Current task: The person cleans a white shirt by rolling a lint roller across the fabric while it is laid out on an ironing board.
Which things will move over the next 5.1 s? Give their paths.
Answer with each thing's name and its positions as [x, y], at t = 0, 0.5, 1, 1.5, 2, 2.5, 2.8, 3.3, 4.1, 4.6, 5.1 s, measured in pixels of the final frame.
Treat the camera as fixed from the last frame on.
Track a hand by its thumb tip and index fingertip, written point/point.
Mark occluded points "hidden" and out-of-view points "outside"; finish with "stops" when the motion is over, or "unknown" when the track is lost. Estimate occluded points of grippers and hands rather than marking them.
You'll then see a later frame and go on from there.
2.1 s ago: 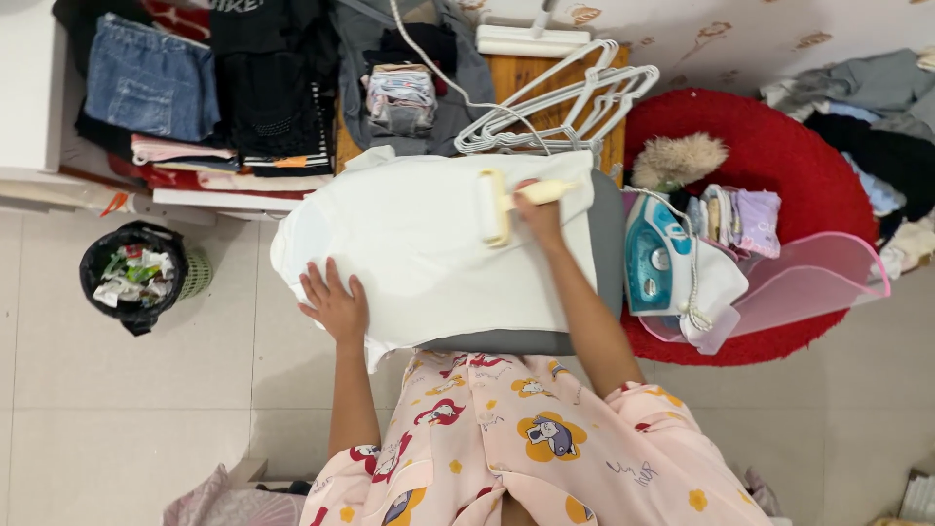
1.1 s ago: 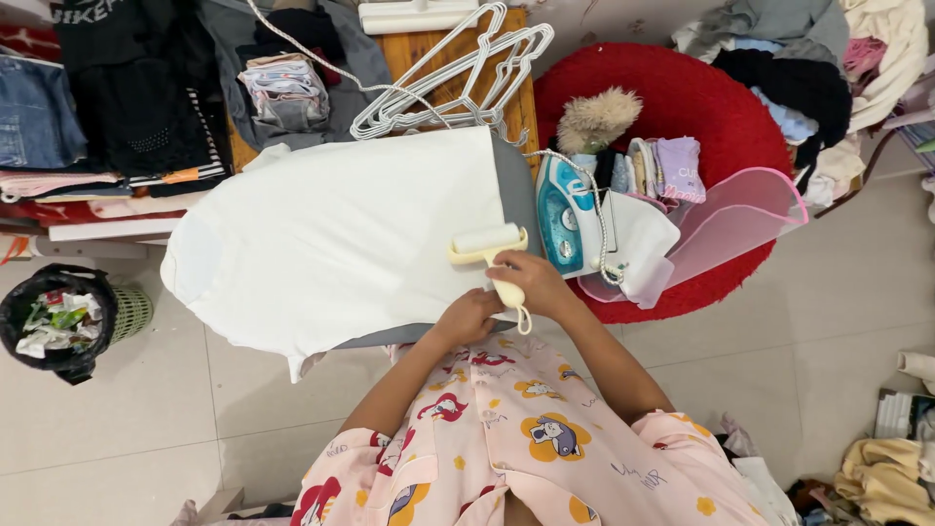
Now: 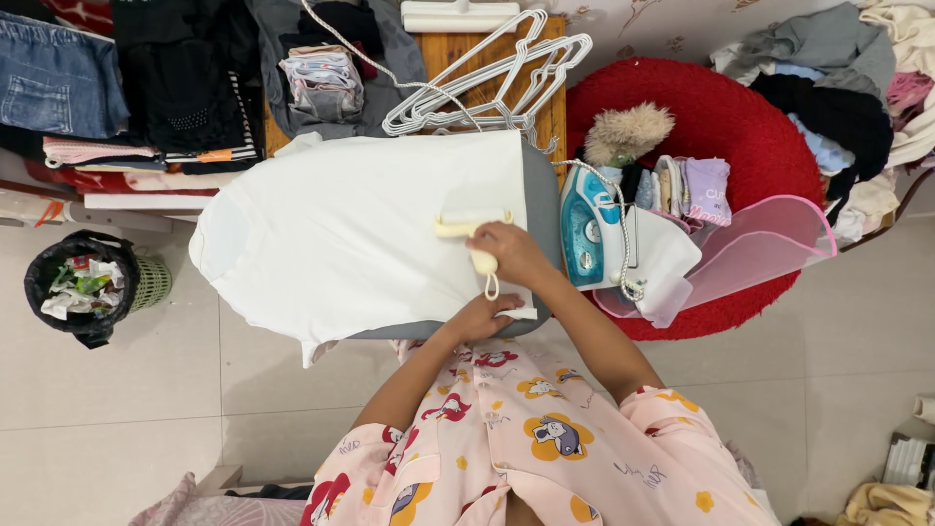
cream lint roller: [479, 238] [434, 218] [463, 204] [484, 264] [417, 289] [516, 280] [432, 278] [473, 298] [422, 308] [475, 305] [568, 298]
white shirt: [365, 234] [365, 234] [365, 234] [376, 229] [391, 228] [397, 221] [394, 216] [381, 212] stops
left hand: [509, 320]/[519, 306] [448, 302]/[447, 291] [333, 337]/[321, 321] [332, 336]/[330, 330] [339, 336]/[338, 332] [345, 334]/[344, 330] [337, 325]/[335, 320] [327, 319]/[324, 314] [328, 322]/[324, 317] [328, 320]/[327, 315] [324, 315]/[325, 300]
right hand: [482, 260]/[470, 246] [440, 240]/[427, 225] [464, 204]/[476, 191] [497, 260]/[501, 255] [429, 284]/[431, 280] [531, 277]/[534, 273] [447, 274]/[451, 268] [487, 294]/[490, 288] [430, 303]/[434, 299] [490, 301]/[493, 297] [584, 298]/[589, 293]

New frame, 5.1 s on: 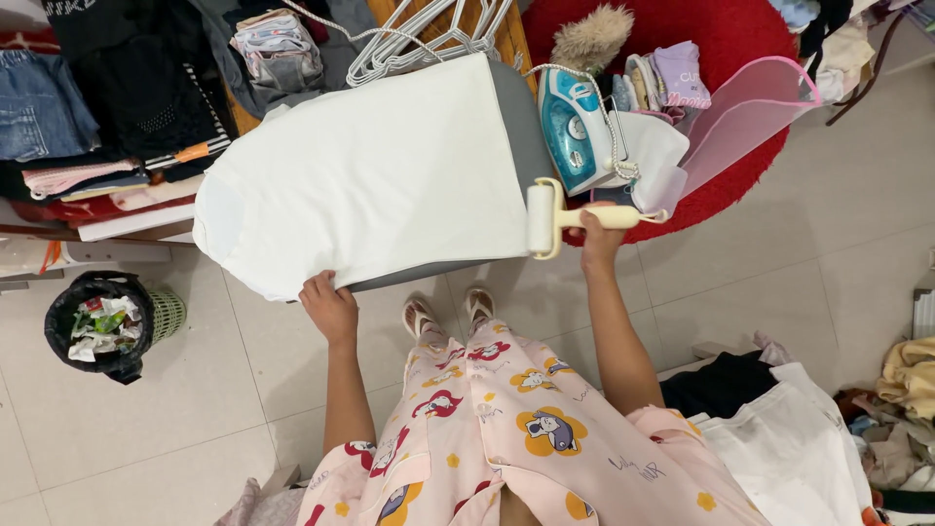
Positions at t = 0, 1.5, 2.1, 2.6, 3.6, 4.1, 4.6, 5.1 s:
cream lint roller: [568, 218] [565, 180] [423, 164] [474, 137] [331, 179] [419, 97] [337, 243] [371, 137]
white shirt: [368, 180] [378, 177] [346, 195] [352, 197] [346, 186] [363, 194] [358, 178] [354, 187]
left hand: [334, 289]/[332, 274] [356, 287]/[350, 281] [343, 292]/[335, 289] [334, 296]/[332, 293] [338, 296]/[330, 288] [304, 296]/[335, 290] [307, 296]/[310, 291] [295, 304]/[303, 297]
right hand: [583, 214]/[588, 208] [576, 175]/[584, 172] [427, 154]/[433, 149] [472, 131]/[479, 121] [333, 170]/[336, 162] [421, 81]/[422, 79] [334, 229]/[334, 224] [370, 119]/[373, 111]

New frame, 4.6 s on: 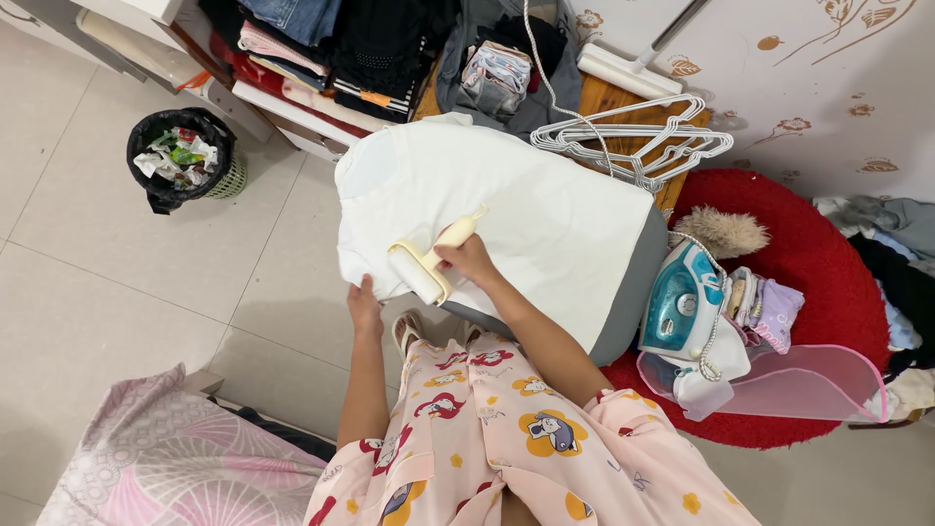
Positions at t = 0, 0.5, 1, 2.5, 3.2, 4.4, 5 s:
cream lint roller: [432, 257] [519, 200] [448, 247] [471, 235] [447, 266] [482, 180] [474, 183]
left hand: [366, 274]/[369, 270] [358, 276]/[364, 274] [363, 275]/[375, 285] [381, 283]/[383, 285] [378, 284]/[381, 295] [362, 277]/[360, 275] [341, 271]/[341, 269]
right hand: [440, 246]/[441, 241] [530, 188]/[535, 184] [455, 233]/[463, 220] [475, 214]/[488, 208] [448, 249]/[464, 237] [483, 171]/[509, 152] [473, 173]/[494, 159]

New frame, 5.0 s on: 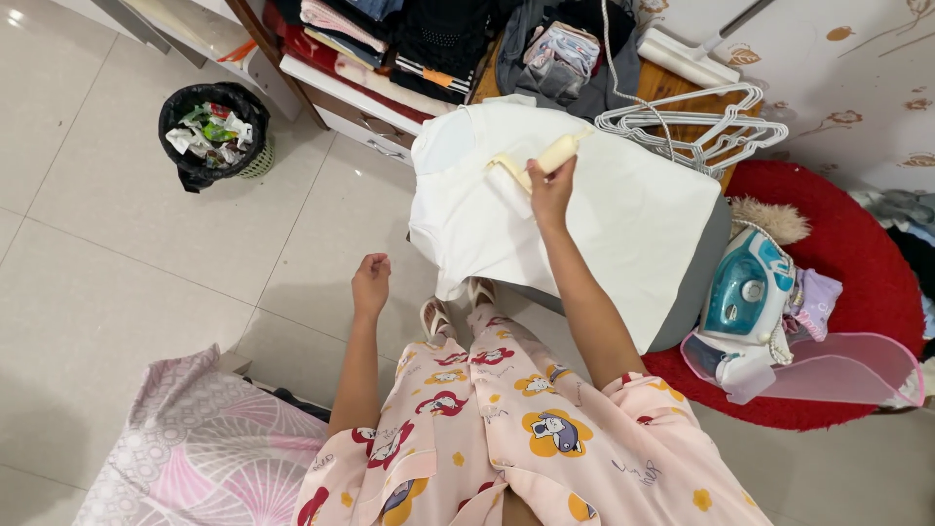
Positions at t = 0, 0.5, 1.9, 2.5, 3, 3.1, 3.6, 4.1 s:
cream lint roller: [527, 175] [482, 196] [589, 243] [627, 286] [646, 248] [668, 238] [755, 237] [598, 220]
white shirt: [558, 215] [558, 215] [557, 219] [532, 221] [542, 196] [549, 190] [580, 196] [560, 198]
left hand: [385, 260]/[385, 258] [395, 253]/[395, 251] [449, 257]/[445, 245] [463, 277]/[475, 256] [464, 219]/[471, 197] [487, 215]/[496, 192] [534, 241]/[532, 231] [454, 215]/[445, 209]
right hand: [528, 165]/[549, 151] [485, 178]/[502, 158] [604, 232]/[613, 238] [653, 266]/[648, 267] [670, 225]/[666, 221] [694, 214]/[695, 211] [780, 216]/[792, 212] [615, 210]/[615, 210]

